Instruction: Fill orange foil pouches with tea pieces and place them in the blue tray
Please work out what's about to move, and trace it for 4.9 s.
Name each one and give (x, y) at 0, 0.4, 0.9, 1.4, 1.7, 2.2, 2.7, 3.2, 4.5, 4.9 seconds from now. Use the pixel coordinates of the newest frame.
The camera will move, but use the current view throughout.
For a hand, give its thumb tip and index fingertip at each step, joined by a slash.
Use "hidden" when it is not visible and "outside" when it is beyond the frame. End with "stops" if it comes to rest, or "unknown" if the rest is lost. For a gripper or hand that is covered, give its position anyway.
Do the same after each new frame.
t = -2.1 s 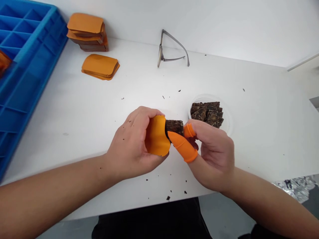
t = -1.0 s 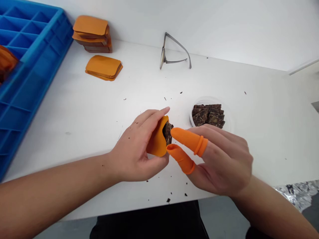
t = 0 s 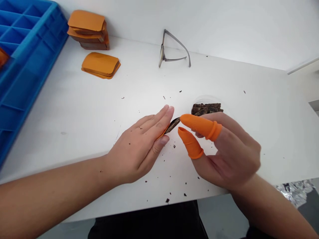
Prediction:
dark pressed tea piece: (172, 125) (169, 129) (179, 140) (177, 145) (177, 142) (175, 149) (167, 142) hidden hidden hidden
orange foil pouch: (165, 131) (161, 133) (163, 143) (162, 155) (162, 152) (161, 157) (161, 144) (171, 139) (165, 134) (170, 132)
left hand: (165, 140)/(179, 110) (161, 140)/(178, 105) (168, 156)/(184, 109) (168, 166)/(184, 120) (166, 161)/(185, 117) (167, 168)/(185, 120) (164, 158)/(178, 112) (158, 159)/(179, 114) (162, 134)/(161, 136) (161, 132)/(163, 132)
right hand: (186, 133)/(184, 138) (187, 133)/(182, 132) (194, 135)/(192, 141) (191, 137)/(190, 148) (191, 137)/(188, 142) (185, 143)/(184, 150) (187, 151)/(169, 144) (179, 144)/(175, 120) (181, 137)/(172, 132) (187, 131)/(180, 128)

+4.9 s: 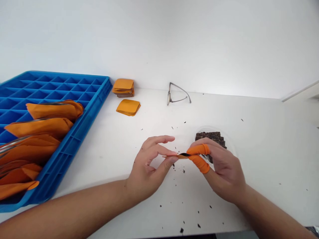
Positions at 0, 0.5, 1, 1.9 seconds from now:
orange foil pouch: (180, 156) (175, 158) (181, 144) (25, 129)
left hand: (174, 156)/(175, 156) (168, 159)/(169, 151) (167, 150)/(164, 138) (180, 134)/(183, 134)
right hand: (192, 156)/(187, 153) (187, 159)/(179, 159) (192, 148)/(188, 153) (40, 122)/(55, 130)

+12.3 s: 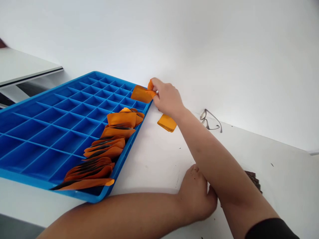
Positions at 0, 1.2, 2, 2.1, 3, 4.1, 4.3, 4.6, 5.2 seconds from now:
orange foil pouch: (122, 119) (122, 119) (120, 120) (120, 120) (143, 97) (137, 100) stops
left hand: (216, 188)/(225, 171) (216, 194)/(219, 175) (219, 196)/(221, 182) (219, 196)/(222, 182) (220, 197)/(220, 183) (220, 193)/(216, 186) (221, 194)/(218, 187) (217, 191)/(218, 189) (214, 191)/(215, 188)

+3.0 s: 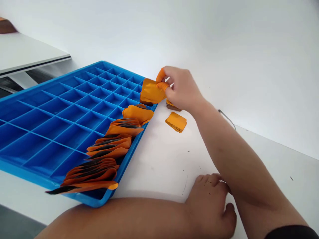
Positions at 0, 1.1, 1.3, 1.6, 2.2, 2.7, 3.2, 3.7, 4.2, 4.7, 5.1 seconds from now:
orange foil pouch: (153, 92) (145, 94) (144, 95) (146, 94) (143, 94) (143, 95) (146, 95) (144, 96) stops
left hand: (233, 212)/(233, 195) (230, 204)/(225, 195) (230, 204)/(227, 196) (225, 200)/(227, 198) (222, 200)/(223, 197) (232, 207)/(225, 198) unknown
right hand: (164, 84)/(157, 83) (156, 85)/(147, 84) (155, 86)/(146, 85) (162, 86)/(152, 84) (154, 90)/(147, 93) (158, 93)/(151, 97) (162, 91)/(151, 93) (151, 95)/(150, 97) (153, 93)/(151, 94) (153, 89)/(146, 90) (153, 92)/(146, 94)

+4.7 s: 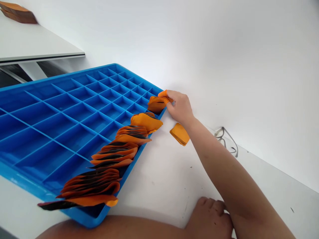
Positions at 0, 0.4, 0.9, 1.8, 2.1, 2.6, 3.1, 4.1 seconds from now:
orange foil pouch: (132, 139) (132, 139) (132, 139) (132, 139) (132, 140) (129, 137) (156, 117) (146, 120)
left hand: outside/(226, 226) outside/(231, 227) outside/(230, 232) outside/(229, 230) (227, 231)/(231, 236) outside outside unknown
right hand: (164, 99)/(157, 99) (163, 101)/(155, 102) (161, 94)/(159, 91) (158, 101)/(160, 93) (143, 133)/(152, 138) (146, 134)/(145, 139) (176, 113)/(173, 115) (149, 123)/(146, 128)

